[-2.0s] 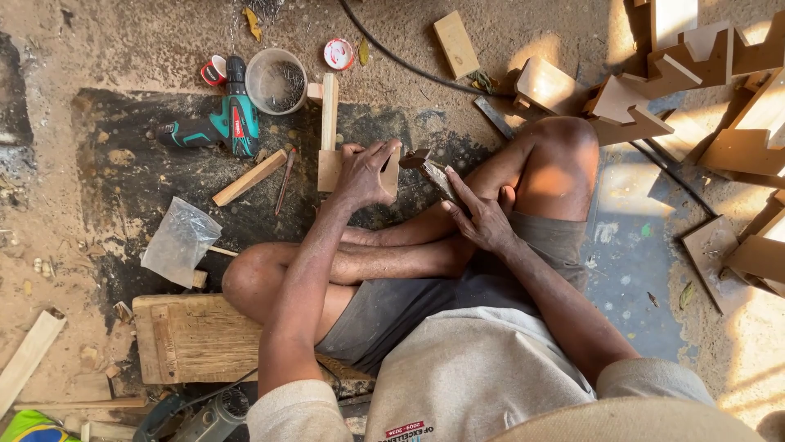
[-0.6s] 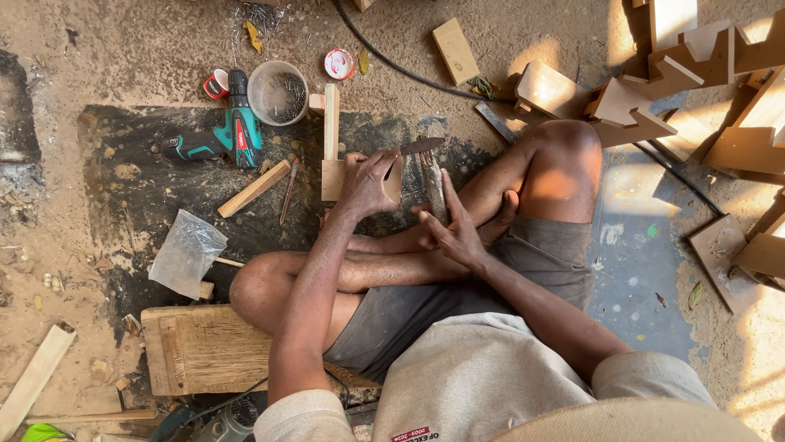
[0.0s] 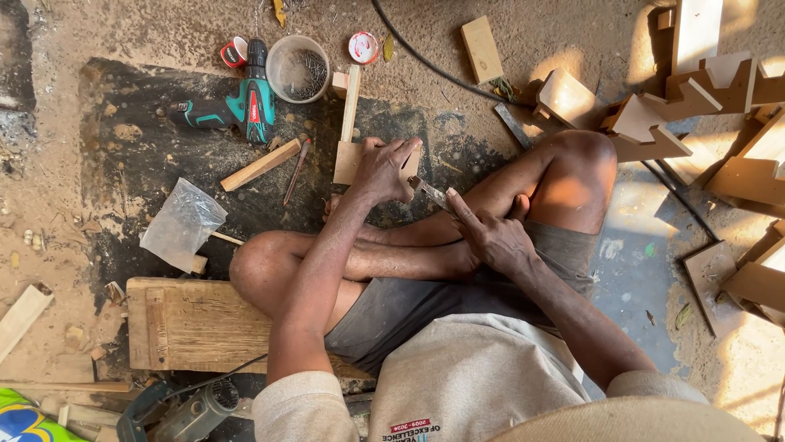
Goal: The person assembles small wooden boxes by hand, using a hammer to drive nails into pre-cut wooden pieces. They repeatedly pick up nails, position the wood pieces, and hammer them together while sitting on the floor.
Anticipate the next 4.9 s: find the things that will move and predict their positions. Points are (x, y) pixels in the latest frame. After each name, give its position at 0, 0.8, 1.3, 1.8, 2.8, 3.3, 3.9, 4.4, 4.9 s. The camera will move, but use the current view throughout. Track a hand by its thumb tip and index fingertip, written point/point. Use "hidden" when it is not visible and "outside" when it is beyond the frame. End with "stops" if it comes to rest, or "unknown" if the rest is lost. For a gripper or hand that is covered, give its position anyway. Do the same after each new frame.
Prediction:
hammer: (435, 196) (442, 201) (430, 208) (446, 204) (536, 186) (536, 200) (503, 105) (476, 133) (496, 185)
wooden box with long back plank: (363, 151) (358, 162) (356, 161) (361, 162) (410, 174) (405, 187) (353, 181) stops
left hand: (414, 205)/(417, 134) (408, 204)/(416, 142) (416, 208)/(415, 141) (413, 217)/(419, 146) (467, 198)/(459, 149) (468, 211)/(455, 172) (327, 32)/(318, 24) (312, 61)/(304, 51) (355, 156)/(357, 145)
right hand: (459, 230)/(457, 193) (458, 232)/(458, 199) (461, 235)/(456, 199) (463, 235)/(465, 200) (542, 216)/(552, 177) (545, 233)/(552, 191) (508, 135)/(512, 103) (484, 161)/(488, 130) (502, 214)/(504, 180)

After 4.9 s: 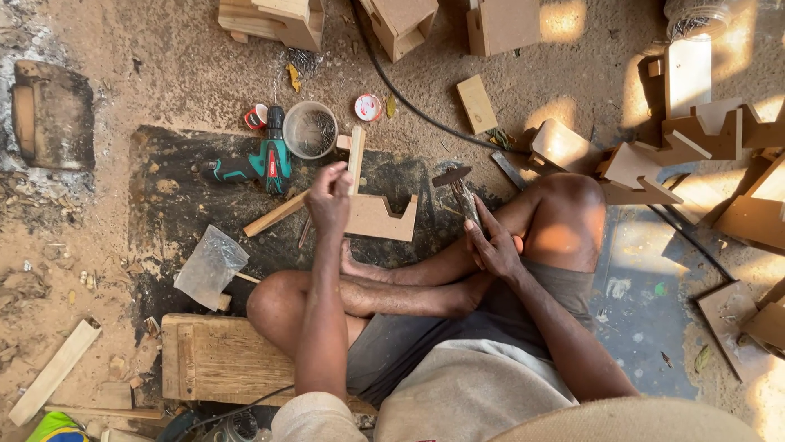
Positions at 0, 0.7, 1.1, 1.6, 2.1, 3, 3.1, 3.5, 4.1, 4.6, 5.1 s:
hammer: (465, 200) (485, 240) (482, 233) (476, 242) (434, 266) (416, 275) (417, 270) (412, 273) (412, 285) (414, 290) (370, 314)
wooden box with long back plank: (370, 203) (370, 203) (370, 203) (370, 203) (370, 203) (370, 203) (370, 203) (370, 203) (332, 257) (324, 256) (306, 265)
small metal nails: (345, 169) (423, 241) (423, 235) (424, 243) (400, 246) (391, 251) (390, 251) (384, 251) hidden hidden hidden
left hand: (343, 178)/(344, 168) (420, 244)/(410, 225) (418, 237)/(409, 218) (424, 246)/(412, 235) (403, 249)/(390, 241) (391, 254)/(380, 246) (393, 252)/(378, 245) (386, 254)/(373, 242) (386, 275)/(371, 262) (377, 280)/(361, 266) (359, 291)/(349, 282)
right hand: (469, 226)/(474, 196) (490, 268)/(496, 235) (487, 259)/(493, 226) (483, 270)/(488, 237) (444, 292)/(448, 261) (435, 300)/(431, 271) (435, 299)/(430, 269) (432, 302)/(425, 274) (428, 314)/(426, 283) (429, 320)/(428, 288) (392, 337)/(381, 309)

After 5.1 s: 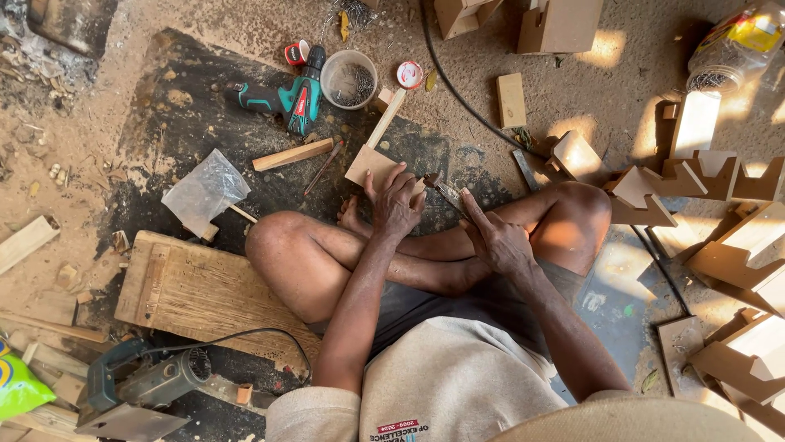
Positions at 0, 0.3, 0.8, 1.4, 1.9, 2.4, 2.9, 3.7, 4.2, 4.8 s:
hammer: (451, 198) (436, 204) (451, 210) (452, 207) (448, 208) (456, 207) (462, 207) (505, 145) (481, 107) (449, 93)
wooden box with long back plank: (379, 157) (376, 160) (380, 165) (382, 163) (381, 163) (383, 163) (382, 165) outside outside outside
left hand: (422, 194)/(414, 184) (412, 201)/(406, 197) (419, 205)/(409, 199) (425, 201)/(413, 198) (427, 202)/(417, 196) (428, 201)/(416, 195) (430, 202)/(418, 196) outside outside (292, 15)/(290, 15)
right hand: (463, 226)/(467, 192) (449, 236)/(447, 203) (458, 237)/(464, 206) (461, 236)/(465, 206) (465, 235)/(469, 204) (464, 234)/(468, 202) (472, 239)/(482, 205) (507, 163)/(523, 138) (470, 121)/(496, 94) (440, 90)/(475, 59)

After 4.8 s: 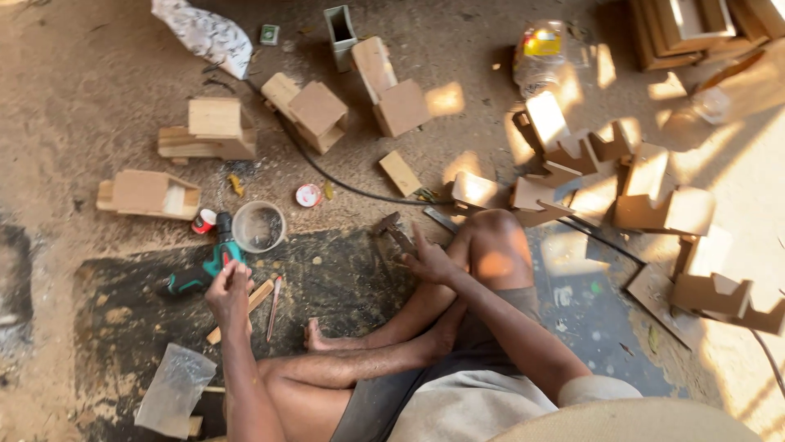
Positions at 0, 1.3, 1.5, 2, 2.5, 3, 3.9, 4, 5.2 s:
wooden box with notched sides: (515, 196) (554, 183) (513, 200) (370, 271) (360, 271) stops
square wooden panel: hidden (567, 176) (530, 192) (388, 256) stops
left hand: (240, 262)/(236, 257) (310, 308)/(301, 299) (317, 308)/(309, 299) (315, 305)/(310, 295) (313, 288)/(307, 280) (296, 274)/(292, 267) stops
right hand: (397, 253)/(410, 211) (593, 202)/(596, 195) (566, 229)/(565, 222) (408, 288)/(399, 284) (398, 280)/(389, 256) (319, 192)/(302, 169) (309, 212)/(295, 187) (306, 210)/(295, 190) (317, 203)/(304, 192)

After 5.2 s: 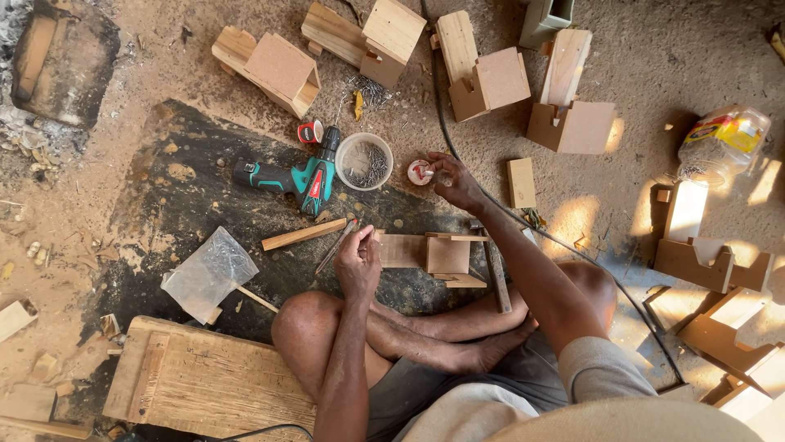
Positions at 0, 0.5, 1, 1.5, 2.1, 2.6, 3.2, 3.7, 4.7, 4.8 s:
square wooden panel: (448, 255) (448, 255) (442, 264) (448, 269) (470, 304) (470, 314) (463, 321) (461, 328) stops
left hand: (374, 239)/(371, 228) (424, 271)/(412, 254) (442, 272)/(426, 263) (448, 285)/(442, 280) (468, 366)/(471, 358) (471, 380)/(474, 373) (461, 390)/(465, 386) (459, 400)/(461, 397) (456, 405)/(458, 404) (456, 406)/(457, 406)
right hand: (427, 185)/(422, 169) (499, 258)/(510, 229) (471, 310)/(511, 266) (473, 317)/(516, 266) (489, 387)/(521, 353) (491, 382)/(515, 352) (514, 360)/(524, 348) (497, 376)/(522, 346) (468, 441)/(481, 404) (467, 440)/(474, 410)

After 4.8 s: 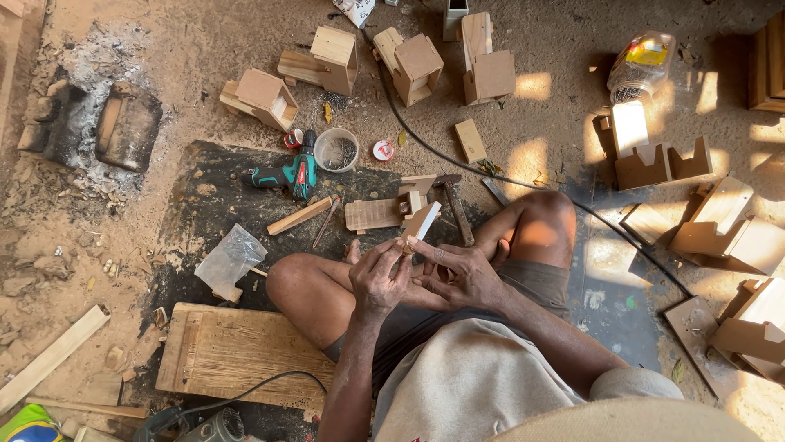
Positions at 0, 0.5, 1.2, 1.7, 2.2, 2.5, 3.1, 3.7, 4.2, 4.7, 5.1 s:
square wooden panel: (421, 225) (400, 221) (404, 227) (400, 228) (399, 227) (401, 229) (399, 232) (400, 231) (401, 233) (402, 232) (408, 229)
left hand: (408, 256)/(403, 247) (383, 241)/(380, 235) (392, 249)/(397, 242) (387, 251)/(390, 242) (387, 250)/(361, 238) (388, 251)/(380, 239) (387, 255)/(356, 239) (387, 257)/(357, 241) (390, 258)/(357, 242) (392, 255)/(383, 239) (398, 254)/(387, 239)
right hand: (422, 283)/(411, 240) (432, 281)/(447, 216) (417, 282)/(428, 215) (415, 298)/(417, 241) (422, 296)/(413, 247) (435, 273)/(438, 213) (429, 267)/(429, 222) (425, 267)/(425, 228) (428, 253)/(439, 198) (423, 299)/(418, 254) (443, 271)/(450, 228)

